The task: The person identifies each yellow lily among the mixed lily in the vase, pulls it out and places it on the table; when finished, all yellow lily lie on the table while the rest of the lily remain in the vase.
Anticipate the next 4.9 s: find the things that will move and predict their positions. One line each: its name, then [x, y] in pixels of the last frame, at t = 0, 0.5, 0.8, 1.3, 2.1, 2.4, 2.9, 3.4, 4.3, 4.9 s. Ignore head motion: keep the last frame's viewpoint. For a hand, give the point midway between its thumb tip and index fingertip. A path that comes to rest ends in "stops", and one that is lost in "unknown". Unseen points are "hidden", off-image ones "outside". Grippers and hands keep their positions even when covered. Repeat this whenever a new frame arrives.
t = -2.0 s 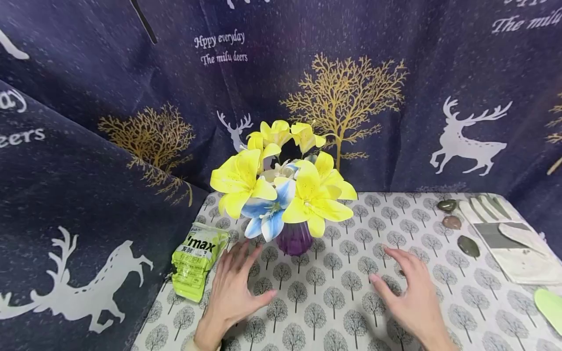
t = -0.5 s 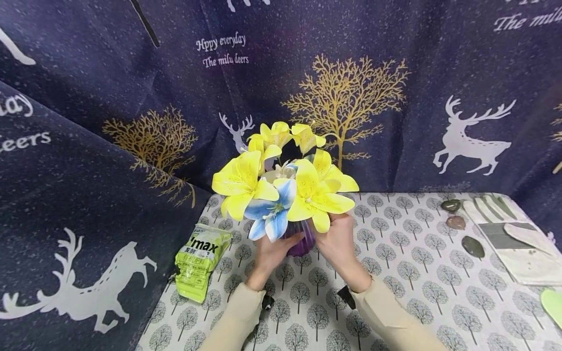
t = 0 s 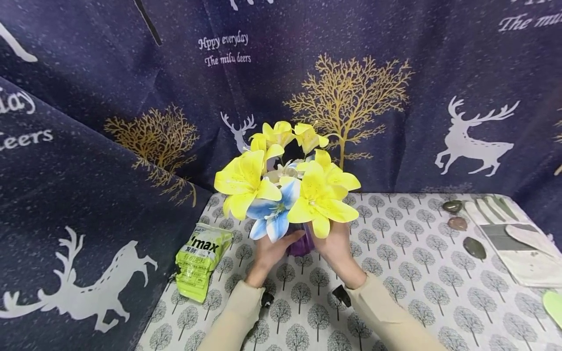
yellow lily: [328, 198] [342, 195] [357, 196] [401, 195] [533, 197] [536, 186] [459, 176] [435, 193] [432, 198] [427, 199]

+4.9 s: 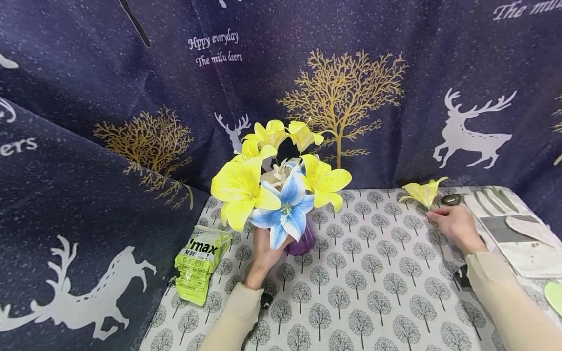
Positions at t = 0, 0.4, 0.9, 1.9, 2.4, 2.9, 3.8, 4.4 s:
yellow lily: [425, 194] [439, 194] stops
yellow lily: [324, 181] [324, 181] [324, 181] [324, 181] [323, 178] [330, 177] [339, 168] [375, 156]
right hand: [429, 213] [428, 205] [383, 205] [316, 202] [316, 200] [315, 191] [318, 183] [345, 172]

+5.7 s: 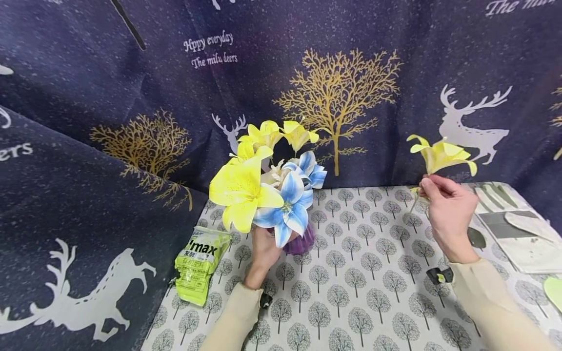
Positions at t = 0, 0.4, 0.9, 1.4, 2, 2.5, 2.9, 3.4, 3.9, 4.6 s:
yellow lily: [439, 156] [411, 178] [400, 191] [396, 196] [395, 196] [389, 194] stops
right hand: [425, 176] [412, 196] [408, 209] [406, 214] [404, 215] [404, 197] [374, 177] [311, 147] [294, 149] [289, 152]

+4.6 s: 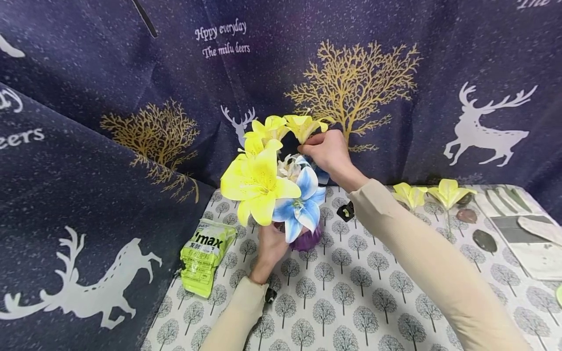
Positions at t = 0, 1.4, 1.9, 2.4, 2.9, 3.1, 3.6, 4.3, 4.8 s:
yellow lily: [304, 127] [354, 113] [369, 107] [389, 113] [394, 118] [400, 117] [403, 111] [428, 127] [471, 122]
right hand: [300, 147] [336, 134] [350, 131] [361, 132] [365, 139] [369, 139] [372, 137] [387, 143] [421, 141]

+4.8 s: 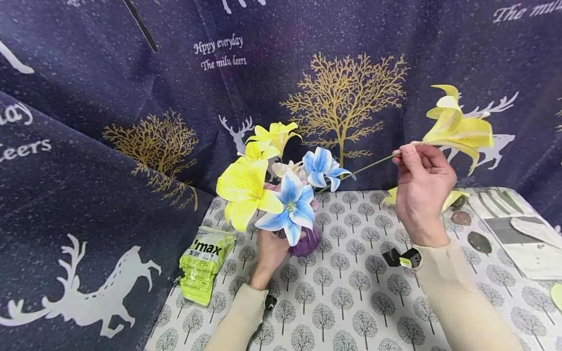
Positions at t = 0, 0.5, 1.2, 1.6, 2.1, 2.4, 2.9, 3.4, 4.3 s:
yellow lily: [455, 127] [522, 127] [452, 144] [503, 152] [554, 157] [533, 131] [390, 162] [369, 178] [371, 190]
right hand: [409, 145] [456, 147] [406, 162] [445, 165] [504, 171] [491, 165] [388, 185] [370, 197] [375, 210]

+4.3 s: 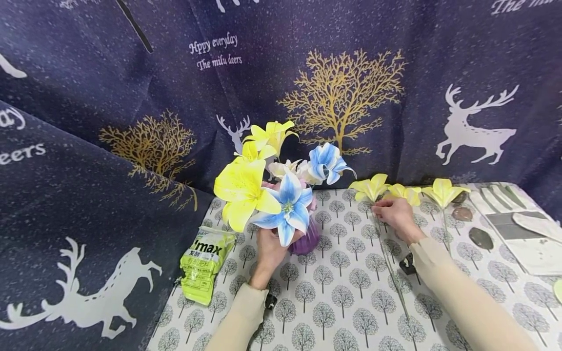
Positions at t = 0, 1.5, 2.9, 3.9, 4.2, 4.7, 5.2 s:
yellow lily: [245, 192] [245, 192] [245, 182] [286, 140] [316, 132] [351, 129] [350, 126]
right hand: [374, 207] [265, 183] [253, 191] [287, 175] [298, 166] [320, 158] [321, 155]

